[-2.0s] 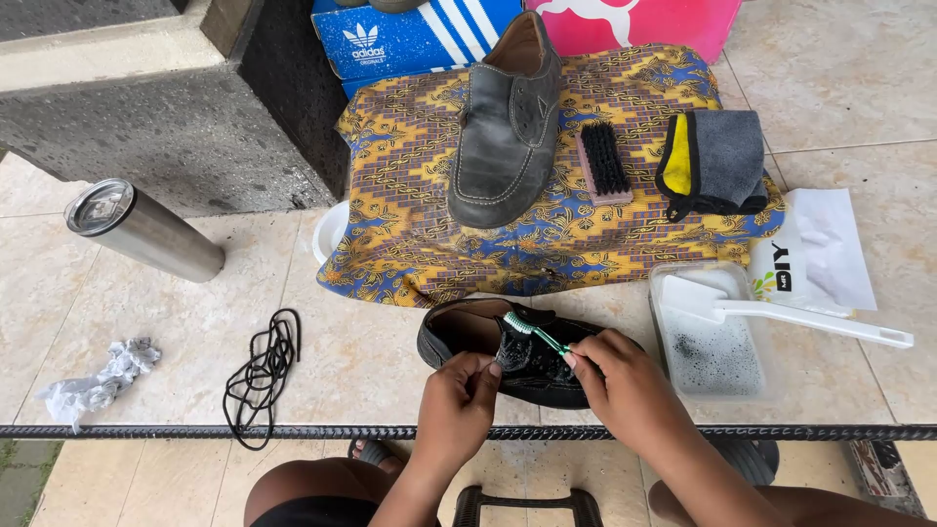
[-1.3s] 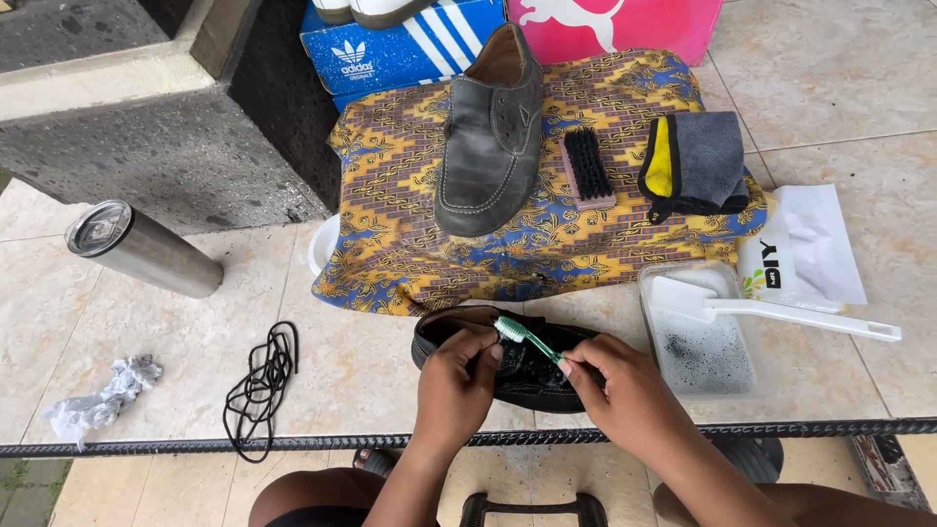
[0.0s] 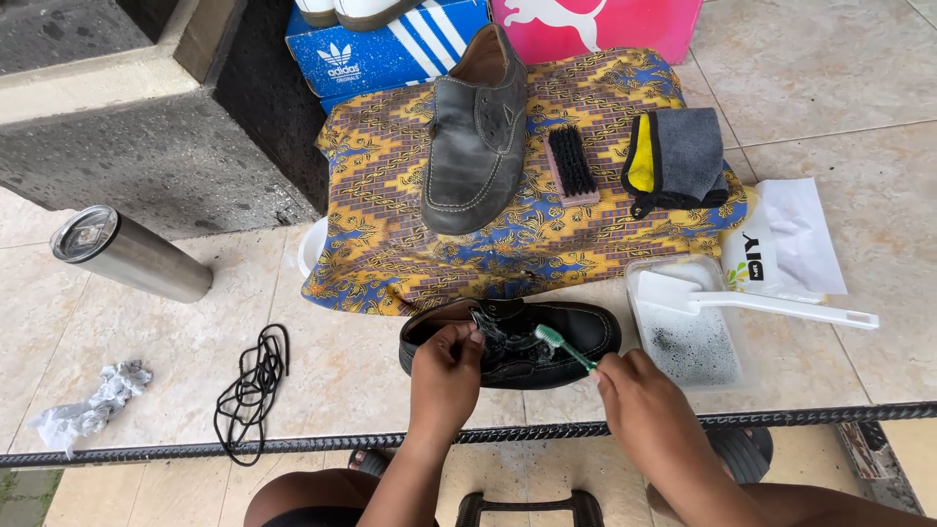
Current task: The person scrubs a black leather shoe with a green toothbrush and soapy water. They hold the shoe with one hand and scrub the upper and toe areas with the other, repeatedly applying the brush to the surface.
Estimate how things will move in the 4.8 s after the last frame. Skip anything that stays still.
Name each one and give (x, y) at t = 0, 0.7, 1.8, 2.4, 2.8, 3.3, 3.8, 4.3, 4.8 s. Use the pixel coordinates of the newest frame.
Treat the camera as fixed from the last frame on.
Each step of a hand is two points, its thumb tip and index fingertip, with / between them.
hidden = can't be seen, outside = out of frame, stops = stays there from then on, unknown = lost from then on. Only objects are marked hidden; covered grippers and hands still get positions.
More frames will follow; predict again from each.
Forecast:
green toothbrush: (574, 351) (581, 352) (548, 335) (574, 335) (585, 337) (558, 355) (538, 355) (535, 358) (544, 374)
left hand: (477, 335)/(480, 330) (479, 336)/(483, 339) (479, 336)/(483, 346) (475, 335)/(481, 343) (475, 335)/(482, 340) (473, 336)/(482, 339) (480, 338)/(487, 345) (496, 369)/(478, 335) (488, 369)/(481, 336)
right hand: (602, 380)/(606, 380) (605, 390)/(604, 390) (565, 361)/(562, 361) (594, 361)/(590, 361) (606, 367)/(605, 371) (583, 383)/(573, 383) (562, 379)/(559, 377) (565, 381)/(560, 370) (575, 397)/(569, 382)

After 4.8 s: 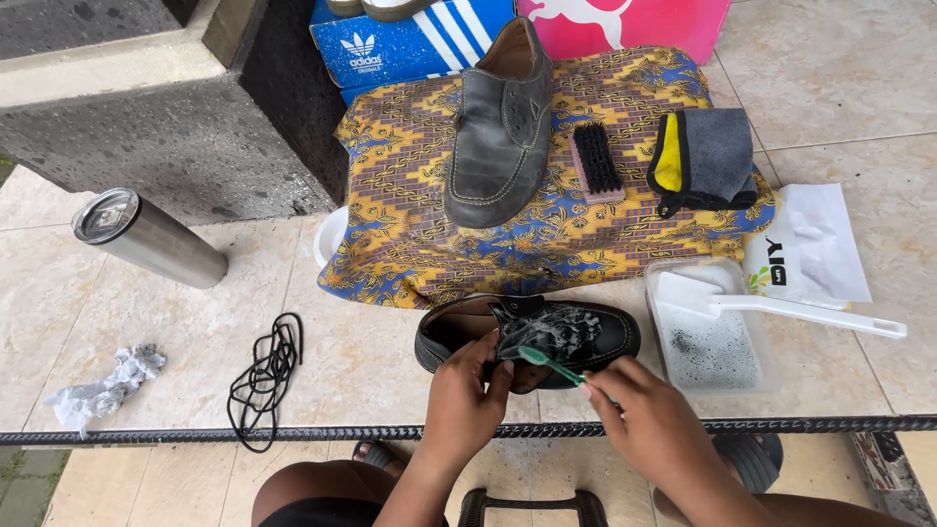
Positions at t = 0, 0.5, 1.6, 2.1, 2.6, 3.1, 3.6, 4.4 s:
green toothbrush: (561, 370) (575, 373) (621, 352) (629, 354) (604, 361) (623, 364) (596, 367) (547, 353)
left hand: (506, 364)/(499, 330) (505, 359)/(499, 328) (505, 357)/(500, 329) (504, 358)/(501, 330) (502, 358)/(497, 330) (503, 359)/(498, 328) (502, 359)/(499, 330) (505, 360)/(512, 357)
right hand: (593, 394)/(587, 380) (606, 406)/(601, 400) (646, 387)/(643, 375) (658, 386)/(653, 377) (624, 394)/(624, 385) (646, 396)/(648, 383) (616, 405)/(618, 383) (578, 378)/(570, 364)

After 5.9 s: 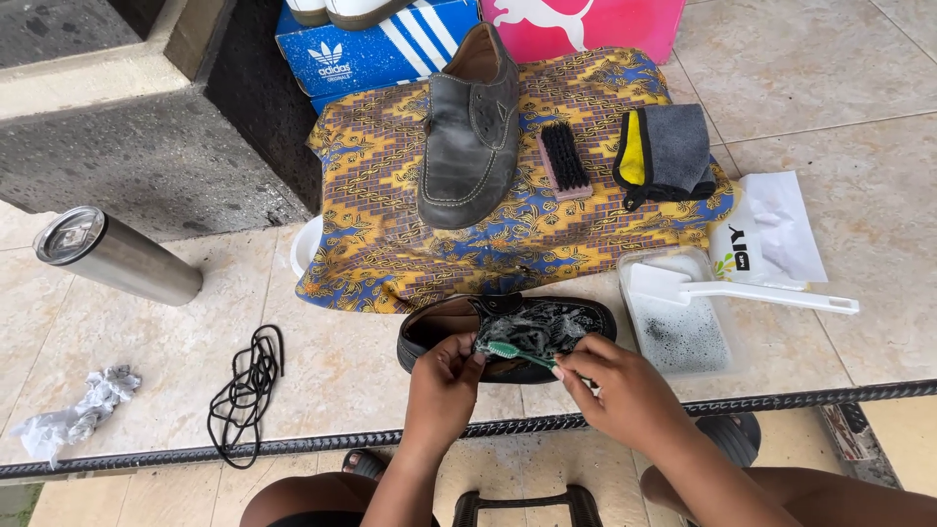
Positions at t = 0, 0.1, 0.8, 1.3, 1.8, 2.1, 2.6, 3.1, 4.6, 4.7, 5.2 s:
green toothbrush: (534, 359) (535, 350) (530, 359) (543, 365) (612, 335) (695, 343) (693, 340) (595, 360) (548, 363) (532, 370) (558, 370)
left hand: (480, 354)/(482, 336) (480, 356)/(483, 335) (479, 355)/(485, 335) (477, 359)/(492, 339) (476, 358)/(478, 336) (592, 386)/(597, 372) (640, 379)/(626, 371) (484, 342)/(471, 355) (493, 365)/(484, 369) stops
right hand: (565, 375)/(558, 366) (567, 368)/(557, 355) (565, 373)/(556, 359) (574, 379)/(566, 369) (645, 360)/(639, 350) (727, 362)/(726, 359) (728, 360)/(720, 353) (626, 387)/(617, 375) (572, 400)/(568, 380) (556, 403)/(550, 383) (589, 405)/(578, 388)

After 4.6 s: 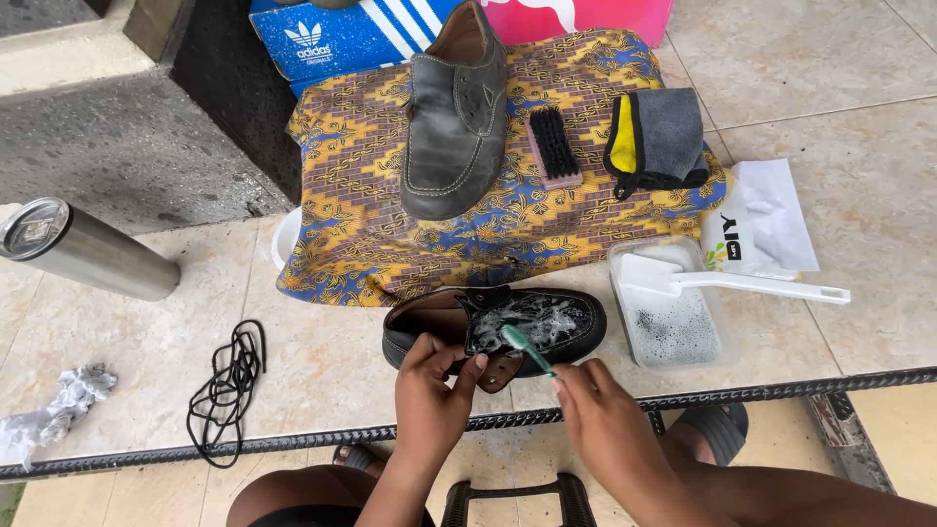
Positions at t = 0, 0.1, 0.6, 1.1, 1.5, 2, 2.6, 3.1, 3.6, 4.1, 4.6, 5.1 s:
green toothbrush: (536, 356) (520, 363) (546, 362) (538, 361) (536, 361) (545, 367) (547, 359) (538, 360) (592, 339) (584, 349) (606, 329) (599, 351)
right hand: (560, 393)/(556, 372) (544, 397)/(538, 376) (578, 398)/(567, 380) (574, 392)/(563, 375) (569, 388)/(559, 374) (577, 388)/(566, 378) (577, 381)/(566, 363) (573, 388)/(562, 367) (621, 373)/(620, 367) (609, 383)/(610, 372) (632, 361)/(627, 345) (629, 383)/(622, 365)

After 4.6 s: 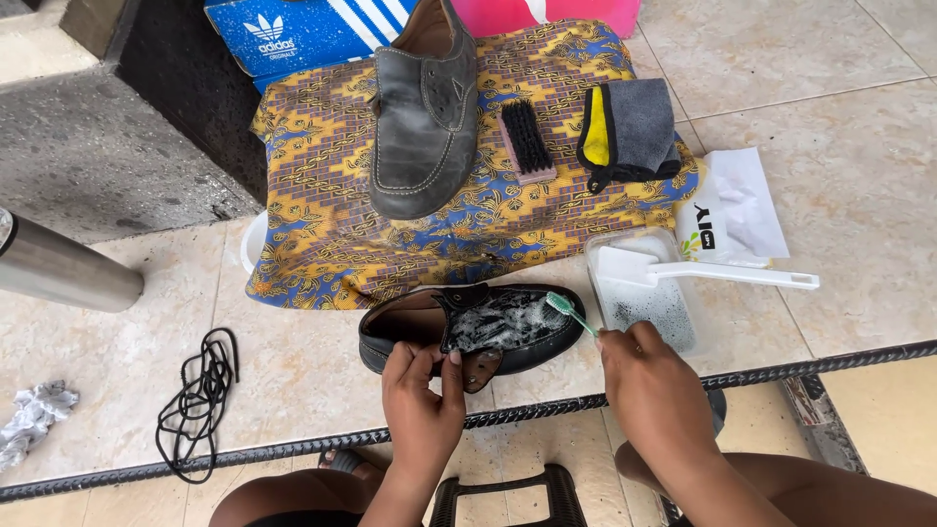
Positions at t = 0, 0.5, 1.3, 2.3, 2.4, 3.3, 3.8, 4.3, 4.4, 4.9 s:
green toothbrush: (583, 322) (577, 345) (628, 318) (605, 325) (603, 336) (602, 334) (586, 331) (556, 377) (573, 363) (555, 356)
left hand: (450, 355)/(446, 364) (450, 354)/(448, 364) (607, 372)/(594, 367) (552, 373)/(531, 356) (518, 368)/(479, 354) (474, 374)/(431, 358) (474, 372)/(429, 360) (484, 383)/(432, 358) (475, 382)/(430, 354) (483, 384)/(435, 357)
right hand: (610, 353)/(604, 338) (607, 376)/(600, 358) (660, 346)/(652, 333) (628, 354)/(621, 339) (628, 367)/(622, 350) (627, 378)/(625, 362) (613, 376)/(606, 354) (588, 419)/(582, 401) (608, 406)/(600, 391) (582, 396)/(580, 383)

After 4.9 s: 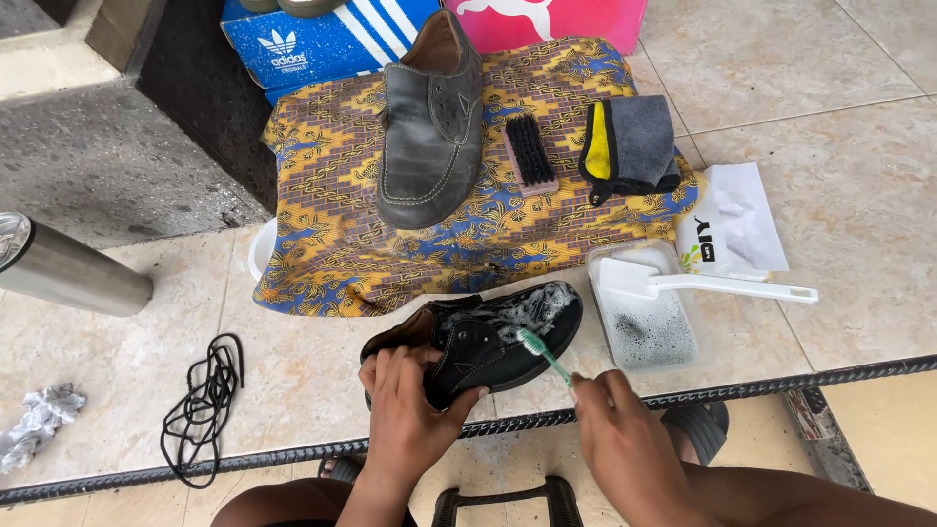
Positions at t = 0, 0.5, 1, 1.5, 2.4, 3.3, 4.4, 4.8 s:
green toothbrush: (555, 363) (532, 367) (552, 369) (536, 378) (525, 378) (502, 348) (489, 335) (515, 345)
left hand: (484, 390)/(438, 362) (476, 374)/(432, 328) (476, 378)/(445, 349) (478, 377)/(453, 352) (473, 375)/(446, 344) (472, 374)/(438, 338) stops
right hand: (581, 402)/(579, 390) (561, 401)/(560, 396) (576, 402)/(577, 386) (565, 418)/(555, 406) (553, 414)/(547, 406) (527, 386)/(523, 372) (514, 361)/(511, 356) (543, 369)/(536, 361)

